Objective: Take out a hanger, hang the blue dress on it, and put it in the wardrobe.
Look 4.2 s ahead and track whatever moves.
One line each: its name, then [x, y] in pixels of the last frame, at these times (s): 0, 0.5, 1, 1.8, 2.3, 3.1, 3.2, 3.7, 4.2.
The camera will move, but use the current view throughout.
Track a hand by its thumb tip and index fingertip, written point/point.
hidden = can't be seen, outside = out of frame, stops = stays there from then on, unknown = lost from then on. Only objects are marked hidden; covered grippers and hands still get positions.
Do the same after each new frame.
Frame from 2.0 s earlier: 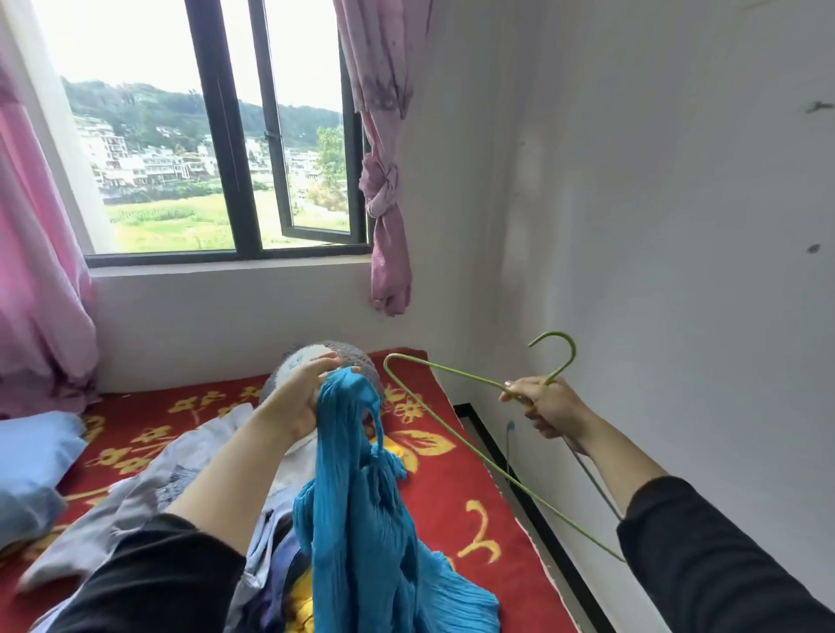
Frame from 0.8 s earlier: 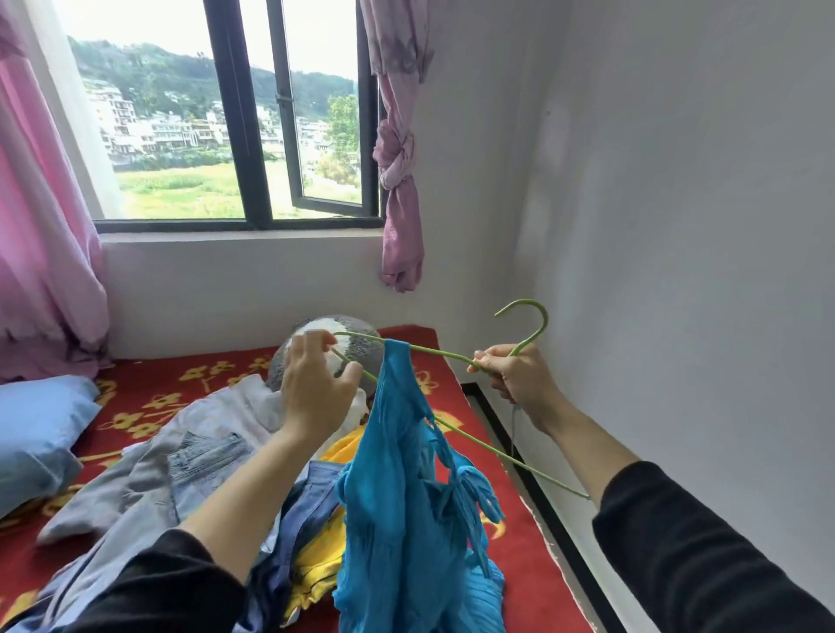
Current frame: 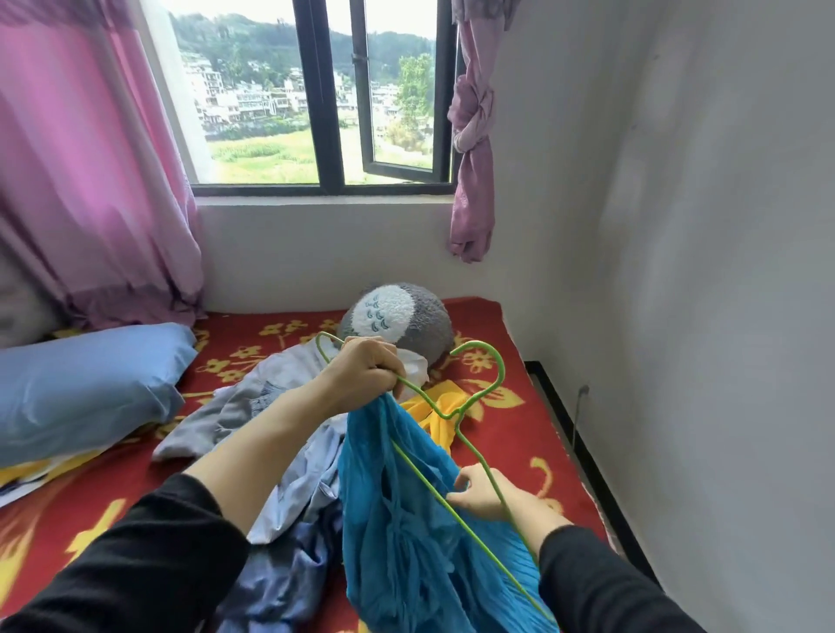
blue sleeveless dress: [424, 535] [414, 524] [433, 532] [432, 508] [399, 448] [96, 573] outside hidden hidden
green wire hanger: [441, 450] [395, 420] [397, 429] [384, 425] [336, 350] outside outside hidden hidden
left hand: [384, 383]/[402, 398] [328, 399]/[341, 406] [400, 411]/[390, 427] [389, 369]/[378, 406] [332, 292]/[330, 328] outside unknown
right hand: [446, 496]/[456, 497] [534, 472]/[527, 475] [555, 444]/[548, 437] [493, 399]/[504, 411] [442, 316]/[447, 330] [76, 281]/[66, 289] outside unknown

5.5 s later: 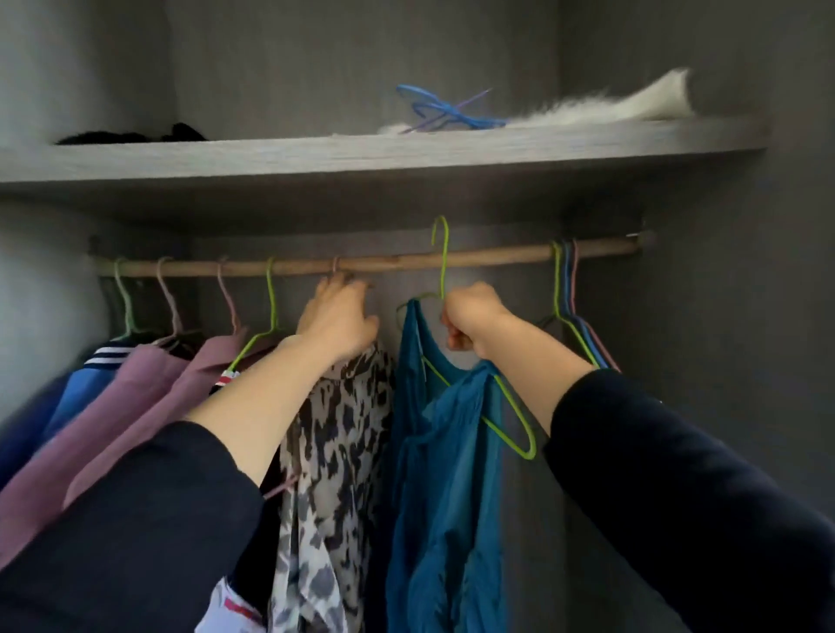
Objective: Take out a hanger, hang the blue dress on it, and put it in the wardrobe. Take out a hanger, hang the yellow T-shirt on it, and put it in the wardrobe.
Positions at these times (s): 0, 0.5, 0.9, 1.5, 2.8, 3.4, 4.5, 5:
blue sleeveless dress: [444, 483] [413, 476] [422, 467] [422, 467] hidden hidden hidden hidden
green wire hanger: [457, 359] [416, 370] [417, 369] [417, 369] hidden hidden hidden hidden
green wire hanger: [571, 329] [571, 329] [574, 374] [484, 345] hidden hidden hidden hidden
left hand: [374, 312]/[370, 276] [380, 289]/[383, 253] [405, 285]/[381, 273] [402, 293]/[383, 260] unknown
right hand: [453, 308]/[446, 305] [411, 326]/[412, 346] [556, 315]/[553, 300] [492, 289]/[502, 284] unknown

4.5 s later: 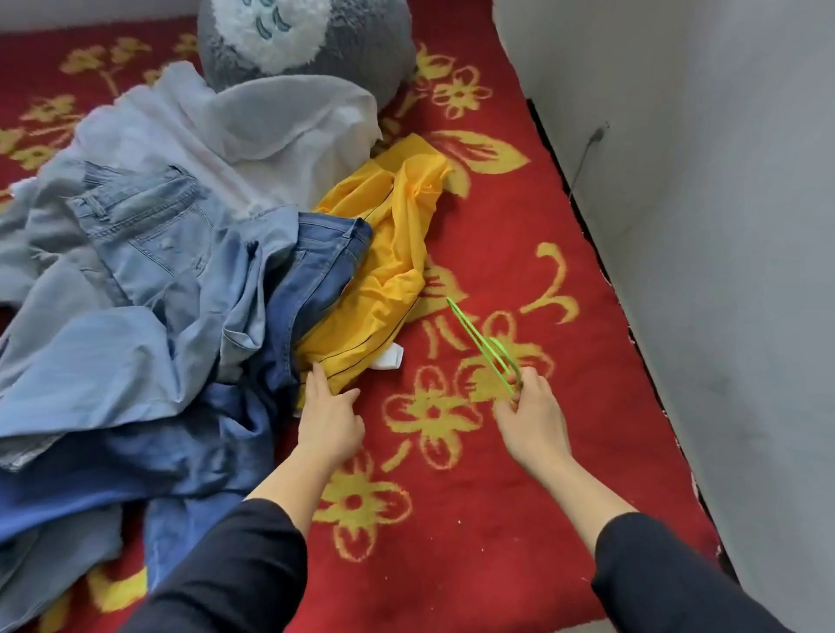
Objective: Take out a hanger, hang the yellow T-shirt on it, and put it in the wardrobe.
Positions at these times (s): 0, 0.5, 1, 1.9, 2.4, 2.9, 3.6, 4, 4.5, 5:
green wire hanger: [493, 355] [472, 347] [470, 364] [718, 351] [721, 302] outside [369, 211] [312, 149] hidden hidden
yellow T-shirt with white collar: [378, 261] [382, 258] [353, 297] [424, 119] [340, 392] [341, 389] [362, 367] [357, 364] [121, 463] hidden
left hand: [354, 410]/[355, 383] [351, 335]/[357, 338] [272, 294]/[296, 223] unknown
right hand: [504, 399]/[508, 387] [471, 389]/[474, 363] [394, 301]/[387, 305] outside outside unknown

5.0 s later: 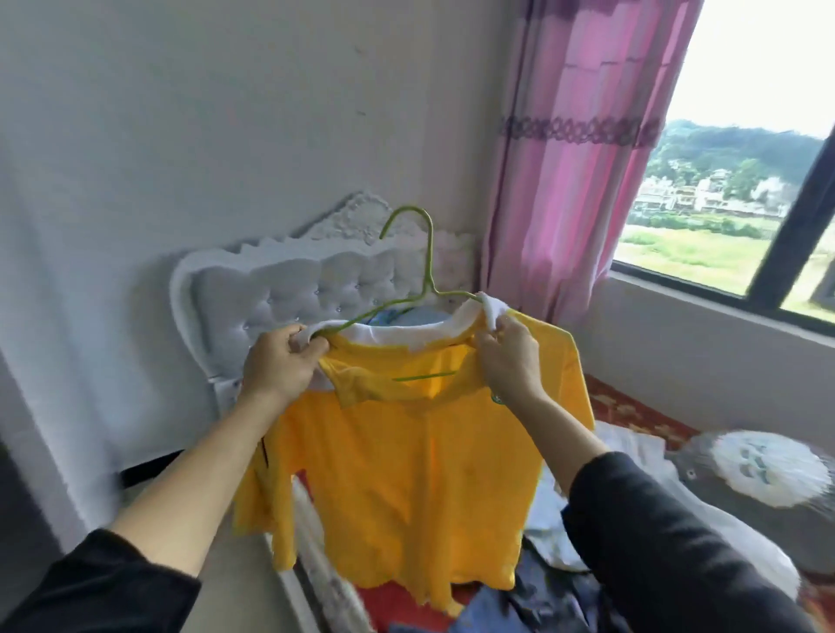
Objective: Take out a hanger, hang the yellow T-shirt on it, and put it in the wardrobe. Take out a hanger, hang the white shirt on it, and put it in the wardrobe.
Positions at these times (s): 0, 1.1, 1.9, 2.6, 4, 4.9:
green wire hanger: [424, 333] outside outside outside outside outside
yellow T-shirt with white collar: [417, 457] outside outside outside outside outside
left hand: [322, 339]/[309, 360] outside outside outside outside outside
right hand: [485, 330]/[483, 339] outside outside outside outside outside

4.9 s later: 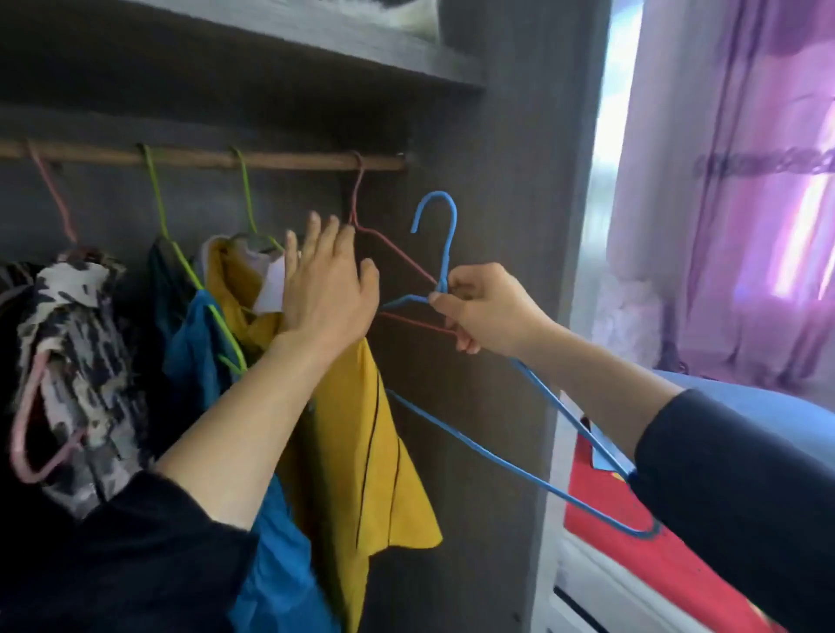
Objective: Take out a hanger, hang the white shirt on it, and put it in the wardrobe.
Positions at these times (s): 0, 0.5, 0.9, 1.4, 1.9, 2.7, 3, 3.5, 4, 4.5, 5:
blue wire hanger: [489, 385] outside outside outside outside outside outside outside outside hidden hidden
left hand: [367, 252]/[344, 216] [811, 471]/[755, 429] outside outside outside outside outside outside outside outside unknown
right hand: [433, 296]/[444, 312] outside outside outside outside outside outside outside outside unknown

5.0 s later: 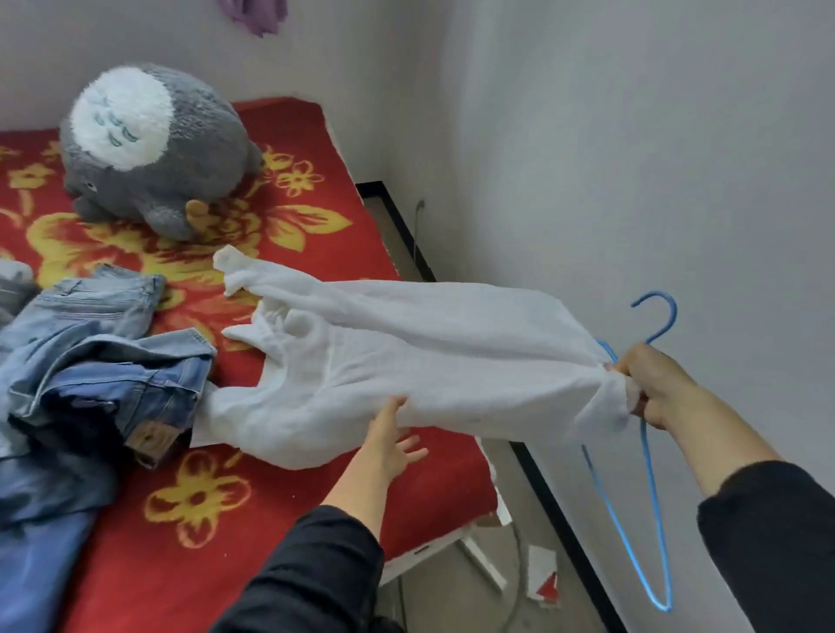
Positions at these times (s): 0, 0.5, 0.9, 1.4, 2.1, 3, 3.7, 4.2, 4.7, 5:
blue wire hanger: [633, 463] [526, 457] [415, 392] [378, 375] [333, 396] [382, 196] [299, 180] [272, 230] [209, 262] [193, 271]
white shirt: [404, 365] [370, 397] [347, 405] [342, 394] [337, 389] [311, 291] [201, 354] [226, 343] [206, 338] [211, 354]
left hand: [413, 399]/[399, 412] [375, 490]/[374, 486] [236, 421]/[231, 426] [265, 422]/[258, 430] [255, 405]/[262, 388] [158, 104]/[143, 160] outside [39, 17]/[68, 63] [79, 164]/[35, 175] outside/[21, 170]
right hand: [613, 380]/[603, 370] [492, 409]/[502, 411] [400, 386]/[400, 382] [360, 393]/[348, 387] [318, 389]/[329, 402] [303, 137]/[338, 177] [309, 76]/[295, 136] [226, 168]/[234, 215] [174, 209]/[148, 215] [176, 278]/[121, 217]

